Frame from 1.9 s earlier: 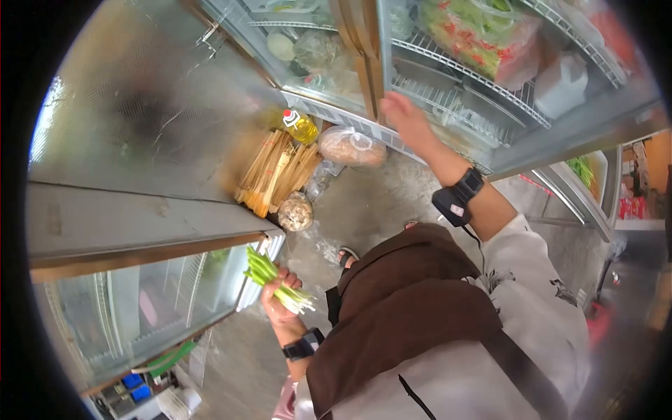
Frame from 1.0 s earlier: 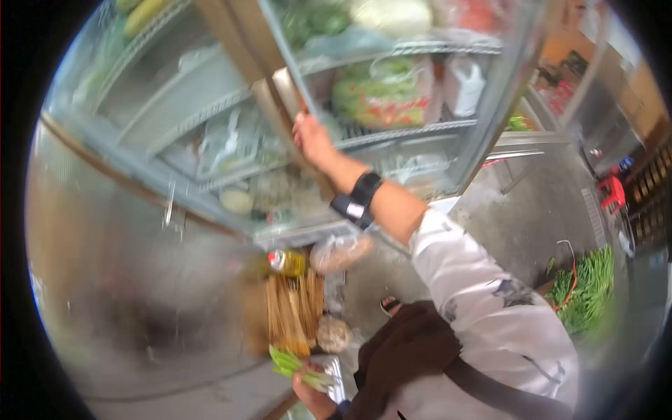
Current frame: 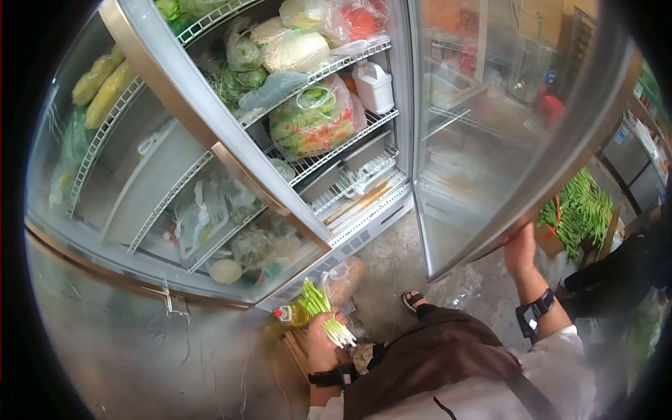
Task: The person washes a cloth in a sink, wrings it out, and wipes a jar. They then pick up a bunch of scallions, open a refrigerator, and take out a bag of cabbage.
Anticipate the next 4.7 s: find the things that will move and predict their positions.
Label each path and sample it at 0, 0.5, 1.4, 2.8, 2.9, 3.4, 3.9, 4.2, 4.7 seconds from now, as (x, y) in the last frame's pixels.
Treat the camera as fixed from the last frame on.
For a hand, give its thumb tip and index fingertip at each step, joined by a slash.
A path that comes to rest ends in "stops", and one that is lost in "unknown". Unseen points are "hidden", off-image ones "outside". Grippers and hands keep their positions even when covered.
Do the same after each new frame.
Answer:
bunch of scallions: (326, 315) (320, 307) (292, 278) (288, 275) (288, 273) (298, 276) (306, 249) (303, 249) (295, 256)
glass refrigerator door: (504, 142) (513, 129) (399, 85) stops
left hand: (328, 315)/(332, 308) (323, 307)/(327, 301) (292, 278)/(294, 274) (286, 274)/(289, 268) (290, 271)/(291, 267) (300, 274)/(299, 270) (310, 248)/(309, 244) (307, 248)/(308, 246) (303, 254)/(298, 250)
right hand: (529, 217)/(513, 214) (560, 217)/(569, 199) (318, 4)/outside (351, 36)/(350, 13) (349, 58)/(349, 42) (379, 162)/(378, 147) (373, 156)/(371, 145) (361, 140)/(363, 142) (332, 125)/(325, 108)

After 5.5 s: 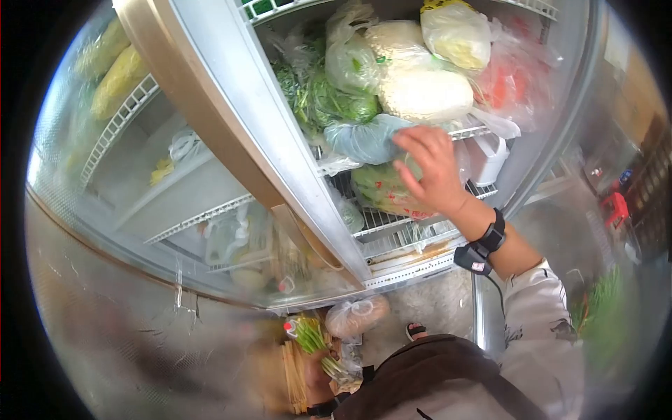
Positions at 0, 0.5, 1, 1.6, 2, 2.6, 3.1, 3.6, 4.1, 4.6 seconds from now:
bunch of scallions: (318, 348) (319, 350) (325, 342) (316, 339) (324, 362) (328, 395) (358, 394) (339, 392) (368, 334) (372, 301)
glass refrigerator door: (168, 194) (168, 194) (168, 194) (168, 194) (168, 194) (217, 272) (222, 379) (177, 372) stops
left hand: (323, 351)/(324, 343) (325, 348)/(325, 340) (329, 340)/(331, 333) (334, 354)/(336, 350) (332, 364)/(330, 355) (335, 397)/(336, 391) (351, 407)/(349, 398) (348, 399)/(346, 390) (376, 338)/(374, 332) (376, 303)/(377, 302)
right hand: (409, 165)/(400, 141) (508, 79)/(515, 56) (474, 69)/(466, 40) (479, 63)/(481, 41) (373, 248)/(363, 226) (307, 331)/(307, 323) outside (385, 319)/(384, 316) (426, 250)/(424, 254) (437, 239)/(434, 242)

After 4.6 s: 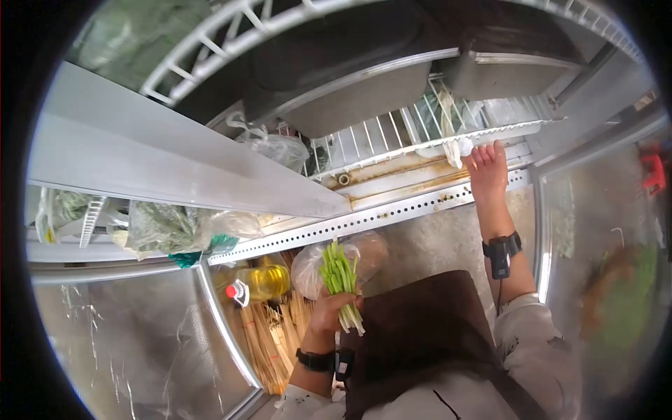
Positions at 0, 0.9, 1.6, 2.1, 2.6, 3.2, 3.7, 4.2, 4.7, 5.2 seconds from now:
bunch of scallions: (341, 286) (329, 283) (365, 259) (357, 257) (347, 263) (346, 264) (331, 278) (310, 281) (313, 276) (322, 279)
white plastic tray of bagged vegetables: (472, 118) (459, 126) (482, 183) (484, 198) (484, 180) (479, 140) stops
left hand: (350, 292)/(354, 288) (331, 284)/(330, 269) (372, 267)/(368, 242) (362, 267)/(361, 242) (356, 271)/(355, 253) (355, 275)/(354, 256) (342, 285)/(342, 269) (324, 293)/(333, 285) (330, 295)/(337, 286) (340, 301)/(346, 290)
right hand: (499, 143)/(489, 148) (478, 136)/(474, 134) (491, 211)/(489, 209) (488, 244)/(487, 236) (495, 208)/(493, 201) (484, 143)/(482, 149) (447, 218)/(449, 219) unknown

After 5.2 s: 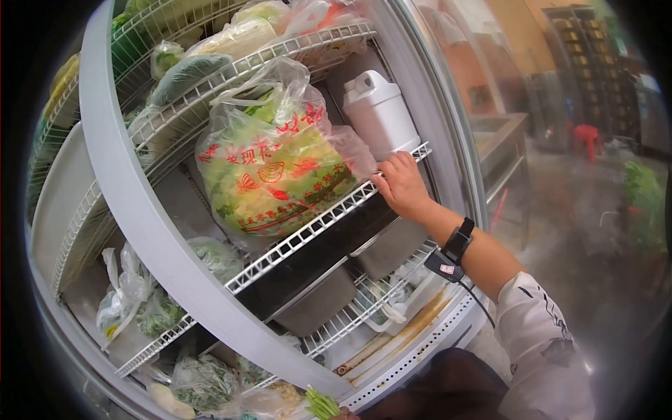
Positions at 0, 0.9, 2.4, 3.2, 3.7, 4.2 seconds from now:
bunch of scallions: (326, 406) (312, 342) (208, 36) (206, 28) (206, 25) (238, 53)
clear plastic bag of green stalks: hidden (336, 81) (292, 117) (344, 66) (389, 31) (431, 208)
left hand: (344, 419)/(349, 415) (323, 351)/(333, 348) (207, 26)/(212, 35) unknown
right hand: (376, 178)/(383, 171) (374, 141)/(371, 130) (254, 48)/(262, 45) unknown

